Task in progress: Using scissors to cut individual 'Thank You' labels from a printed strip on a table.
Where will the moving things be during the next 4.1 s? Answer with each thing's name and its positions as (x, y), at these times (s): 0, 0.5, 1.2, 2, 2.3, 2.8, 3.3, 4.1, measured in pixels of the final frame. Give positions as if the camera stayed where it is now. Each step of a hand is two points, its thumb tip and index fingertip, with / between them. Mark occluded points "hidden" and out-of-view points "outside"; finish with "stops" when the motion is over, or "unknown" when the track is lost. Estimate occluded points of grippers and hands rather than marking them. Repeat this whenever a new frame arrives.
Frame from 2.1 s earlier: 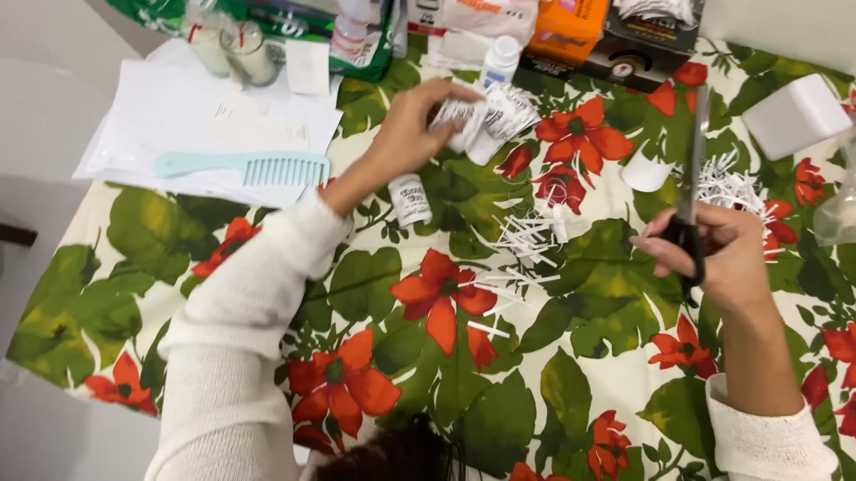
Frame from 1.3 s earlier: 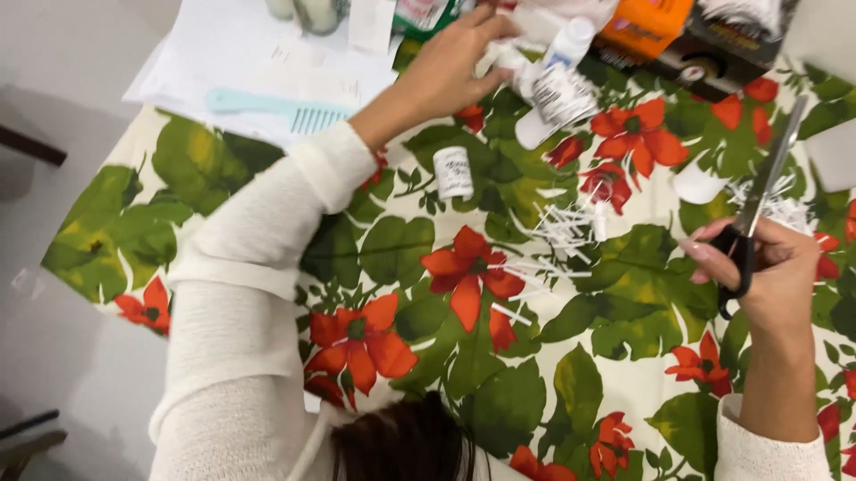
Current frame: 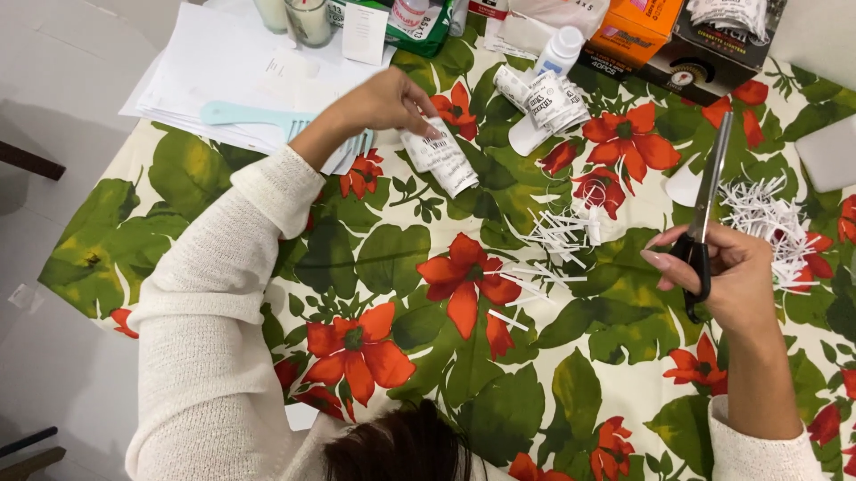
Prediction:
black-handled scissors: (700, 227) (706, 229) (656, 311) (642, 300) (640, 300) (636, 293) (628, 292) (670, 261)
white Thank You label: (429, 144) (456, 110) (611, 218) (608, 229) (607, 229) (606, 229) (598, 244) (569, 305)
left hand: (435, 137)/(434, 125) (456, 113)/(480, 57) (596, 242)/(616, 231) (591, 248)/(620, 242) (591, 247)/(620, 241) (589, 240)/(618, 238) (585, 257)/(609, 256) (577, 325)/(599, 328)
right hand: (649, 258)/(656, 244) (659, 267)/(660, 251) (628, 373)/(627, 318) (617, 361)/(624, 316) (616, 356)/(625, 313) (609, 341)/(626, 314) (602, 346)/(611, 308) (599, 301)/(608, 256)

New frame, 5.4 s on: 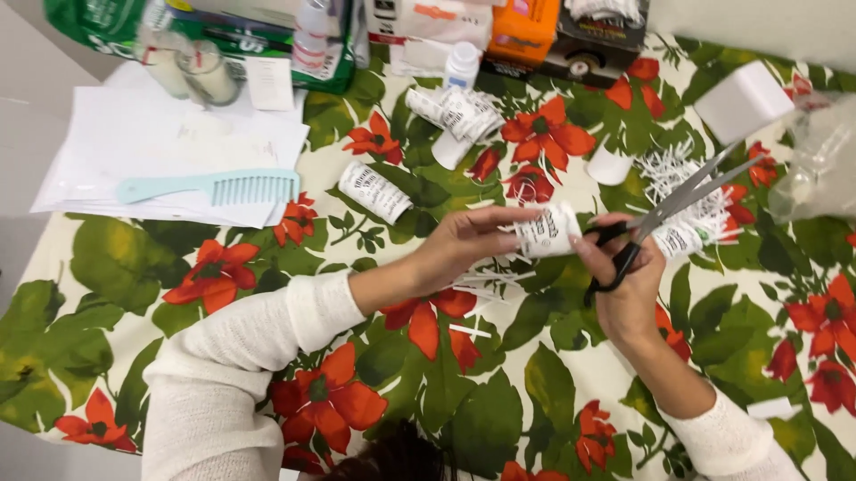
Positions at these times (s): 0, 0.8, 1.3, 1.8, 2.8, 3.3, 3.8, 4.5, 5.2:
black-handled scissors: (647, 224) (562, 251) (537, 268) (541, 268) (540, 265) (540, 261) (543, 258) (551, 265) (557, 259)
white Thank You label: (546, 230) (506, 201) (495, 187) (502, 196) (501, 195) (500, 193) (508, 192) (522, 220) (500, 195)
left hand: (521, 242)/(536, 211) (521, 240)/(528, 213) (504, 215)/(502, 169) (515, 223)/(513, 176) (516, 222)/(515, 178) (514, 224)/(517, 180) (503, 217)/(507, 185) (521, 245)/(525, 210) (505, 221)/(508, 204)
right hand: (570, 239)/(594, 220) (529, 298)/(532, 266) (514, 313)/(510, 282) (518, 312)/(516, 283) (516, 302)/(523, 289) (515, 295)/(525, 289) (515, 292)/(528, 287) (515, 289)/(525, 282) (541, 319)/(534, 291)

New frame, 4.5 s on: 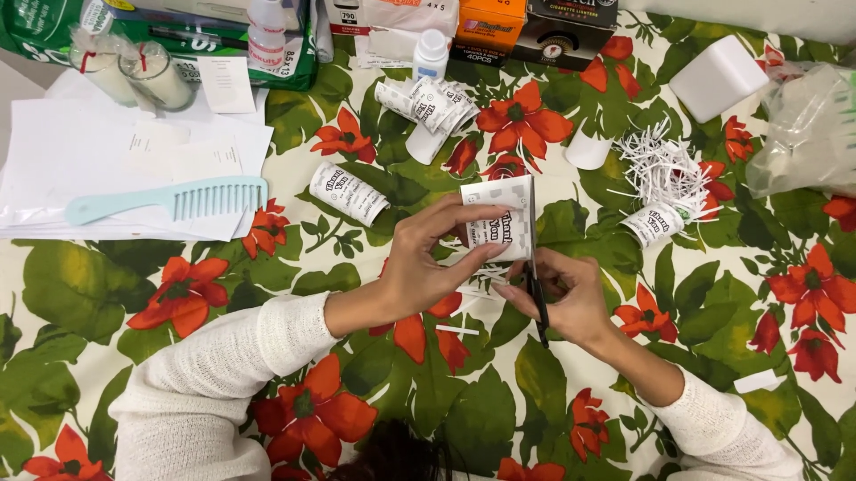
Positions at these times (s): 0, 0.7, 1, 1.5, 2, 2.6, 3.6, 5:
black-handled scissors: (534, 261) (539, 254) (550, 264) (548, 266) (548, 269) (543, 263) (570, 201) (561, 213)
white Thank You label: (499, 219) (475, 193) (487, 215) (486, 221) (487, 222) (487, 221) (409, 119) (373, 114)
left hand: (500, 245)/(502, 209) (482, 221)/(484, 202) (491, 234)/(500, 225) (490, 239)/(504, 233) (491, 241)/(505, 235) (488, 237)/(502, 231) (402, 116)/(416, 93) (340, 147)/(332, 163)
right hand: (498, 288)/(508, 280) (527, 317)/(518, 288) (544, 326)/(532, 291) (541, 332)/(536, 294) (534, 321)/(536, 292) (529, 306)/(538, 293) (539, 228)/(548, 224) (528, 233)/(541, 222)

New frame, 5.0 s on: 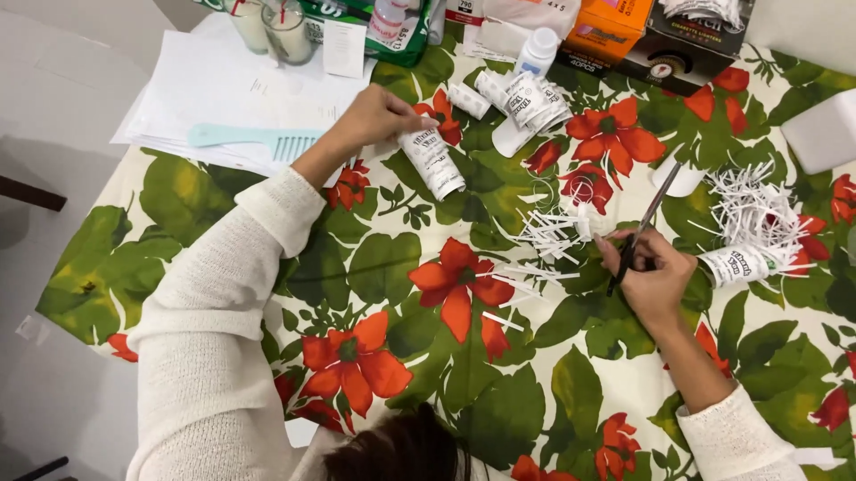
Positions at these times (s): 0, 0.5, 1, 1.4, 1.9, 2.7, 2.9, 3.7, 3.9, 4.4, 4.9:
black-handled scissors: (638, 230) (635, 232) (631, 233) (628, 234) (625, 236) (620, 241) (622, 247) (637, 284) (636, 281) stops
white Thank You label: (428, 154) (499, 138) (467, 156) (469, 154) (506, 147) (585, 162) (606, 164) (610, 207) stops
left hand: (434, 123)/(422, 136) (491, 148)/(486, 135) (478, 148)/(471, 149) (476, 149)/(461, 147) (496, 125)/(497, 136) (568, 181)/(599, 129) (585, 193)/(623, 160) (596, 231)/(615, 232) (601, 232)/(617, 232) (598, 237)/(615, 238) (598, 241)/(622, 232)
right hand: (598, 243)/(613, 235) (595, 247)/(611, 235) (593, 246)/(610, 236) (591, 246)/(607, 234) (592, 245)/(607, 240) (591, 249)/(605, 242) (586, 271)/(597, 250) (607, 339)/(613, 298) (604, 332)/(612, 295) stops

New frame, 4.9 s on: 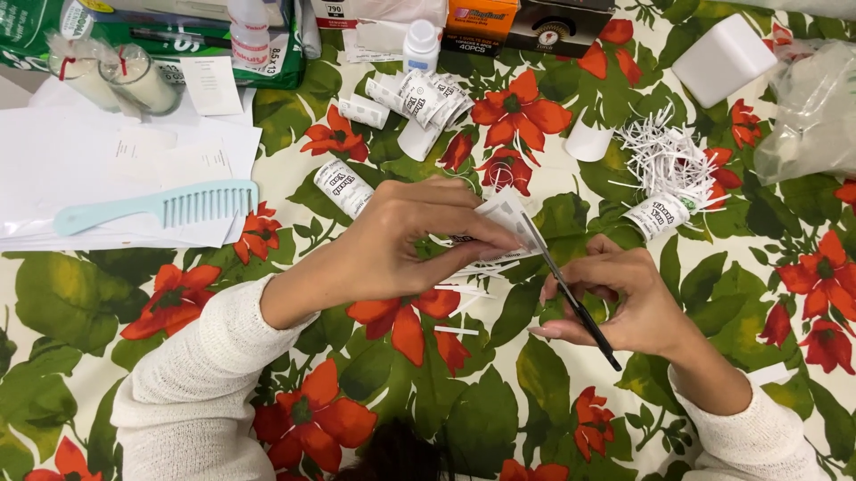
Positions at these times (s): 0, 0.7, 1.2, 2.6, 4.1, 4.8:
black-handled scissors: (555, 273) (553, 276) (550, 265) (626, 185) (542, 244) (542, 241)
white Thank You label: (504, 226) (503, 236) (497, 238) (522, 187) (469, 163) (469, 161)
left hand: (502, 256)/(520, 244) (500, 261)/(518, 250) (502, 266)/(521, 254) (484, 182)/(498, 162) (488, 203)/(475, 156) (493, 204)/(468, 144)
right hand: (537, 338)/(544, 298) (530, 334)/(542, 300) (525, 313)/(540, 286) (555, 194)/(580, 179) (510, 305)/(515, 260) (506, 296)/(522, 266)

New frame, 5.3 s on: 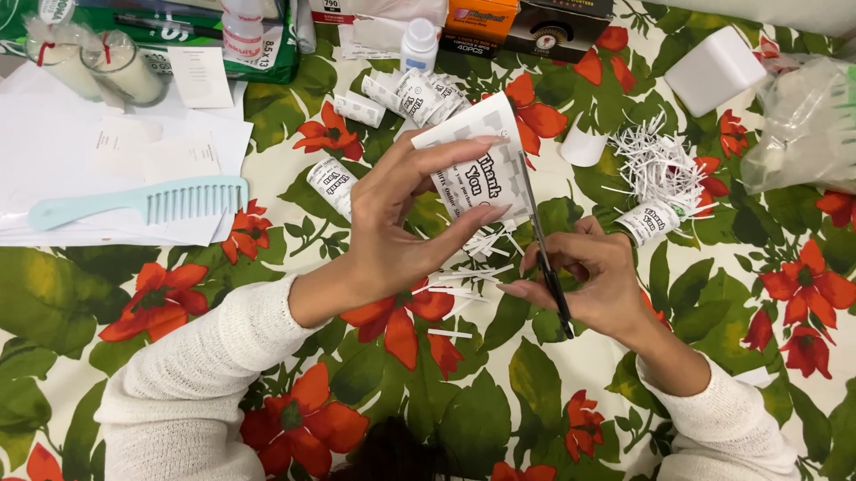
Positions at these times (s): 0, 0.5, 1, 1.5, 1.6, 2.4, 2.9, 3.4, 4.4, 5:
black-handled scissors: (540, 240) (541, 245) (548, 248) (553, 245) (553, 244) (567, 268) (567, 267) (563, 259) (550, 252) (546, 248)
white Thank You label: (477, 164) (490, 174) (506, 199) (511, 206) (513, 209) (502, 213) (502, 213) (499, 211) (489, 215) (484, 215)
left hand: (500, 208)/(476, 144) (507, 221)/(484, 153) (517, 241)/(504, 174) (522, 247)/(514, 178) (522, 249)/(517, 180) (499, 244)/(516, 231) (499, 244)/(516, 231) (496, 241)/(513, 227) (491, 239)/(507, 228) (492, 232)/(510, 228)
right hand: (506, 290)/(526, 266) (503, 287)/(517, 265) (505, 278)/(521, 261) (508, 274)/(521, 246) (511, 274)/(531, 253) (566, 347)/(557, 298) (558, 335)/(558, 291) (552, 320)/(558, 284) (531, 312)/(544, 284) (526, 302)/(539, 282)

